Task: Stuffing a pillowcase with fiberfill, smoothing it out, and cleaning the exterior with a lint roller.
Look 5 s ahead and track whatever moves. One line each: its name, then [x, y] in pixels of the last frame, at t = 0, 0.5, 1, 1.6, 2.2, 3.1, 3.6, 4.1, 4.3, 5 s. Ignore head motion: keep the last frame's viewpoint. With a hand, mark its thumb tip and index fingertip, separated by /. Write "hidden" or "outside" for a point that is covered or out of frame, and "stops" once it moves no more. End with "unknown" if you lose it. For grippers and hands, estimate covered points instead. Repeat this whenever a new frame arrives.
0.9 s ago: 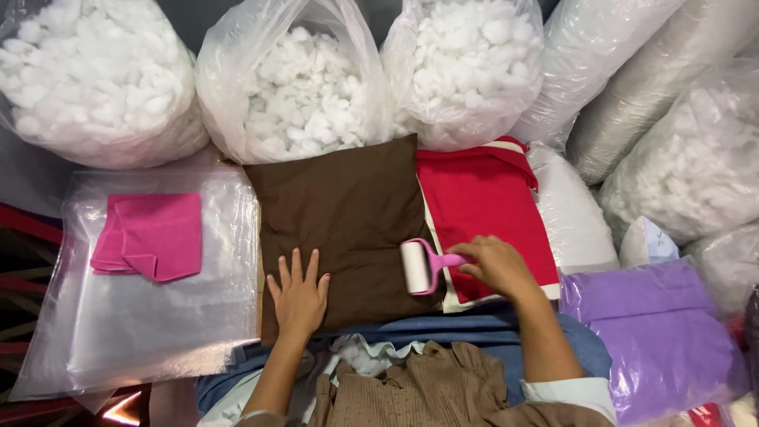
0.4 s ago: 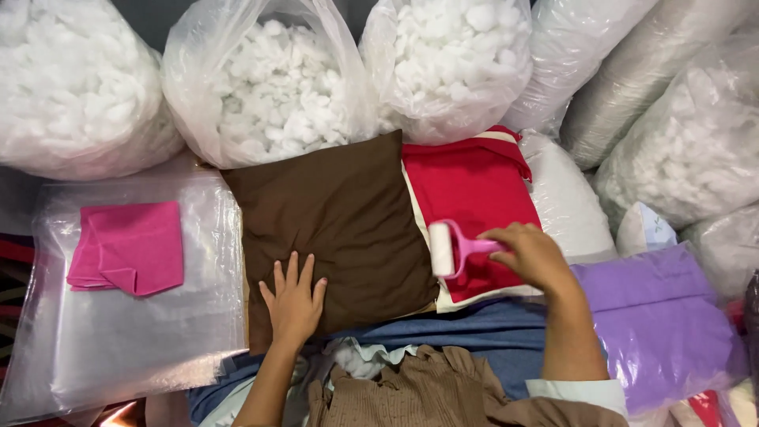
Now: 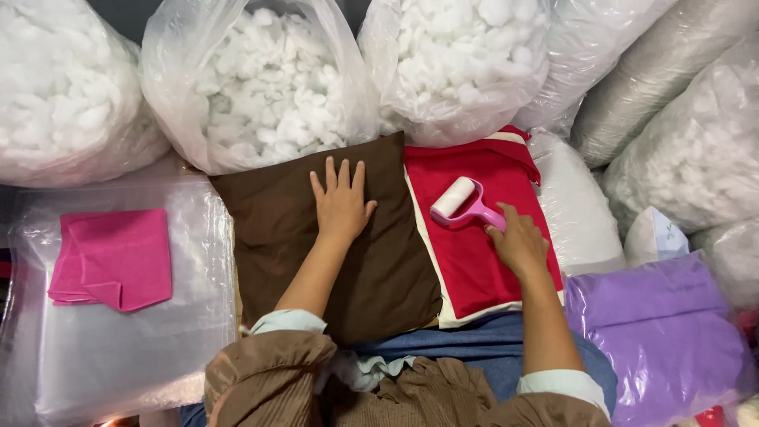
brown pillow: [326, 243] [341, 247] [343, 193] [327, 260] [315, 254] stops
pink lint roller: [466, 205] [470, 210] [470, 210] [470, 210] [470, 210] [406, 244] [376, 287] [368, 302] [448, 274] [347, 253]
left hand: [372, 205]/[359, 165] [350, 193]/[347, 175] [234, 219]/[200, 198] [267, 229]/[198, 194] [326, 266]/[303, 240] [295, 267]/[282, 241] [319, 281]/[309, 252] [308, 286]/[293, 259] [280, 310]/[259, 284] [304, 253]/[290, 229]
right hand: [489, 229]/[498, 208] [428, 256]/[436, 226] [426, 234]/[430, 213] [393, 224]/[422, 185] [474, 233]/[497, 207] [439, 262]/[432, 241] [414, 303]/[401, 282] [405, 306]/[388, 293] [481, 285]/[470, 268] [379, 256]/[367, 240]

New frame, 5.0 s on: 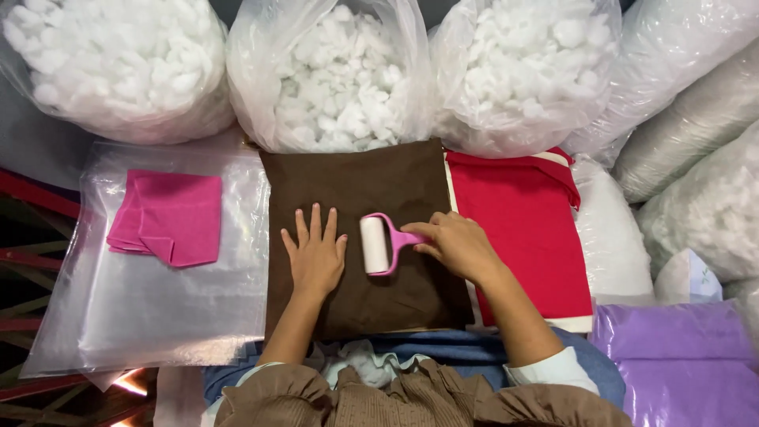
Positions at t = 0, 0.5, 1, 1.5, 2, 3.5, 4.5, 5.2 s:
brown pillow: [363, 241] [363, 241] [363, 241] [363, 241] [363, 241] [363, 241] [339, 253] [515, 244]
pink lint roller: [388, 242] [409, 198] [440, 164] [467, 237] [461, 263] [477, 196] [460, 204] hidden
left hand: [344, 236]/[333, 212] [333, 214]/[322, 191] [326, 191]/[315, 172] [306, 262]/[289, 238] [331, 271]/[314, 242] [387, 229]/[372, 201] [264, 233]/[255, 230] [477, 238]/[470, 196]
right hand: [418, 248]/[408, 233] [435, 201]/[428, 188] [465, 167]/[459, 154] [497, 249]/[490, 232] [492, 283]/[487, 263] [498, 227]/[501, 201] [402, 232]/[392, 212] [585, 237]/[602, 219]

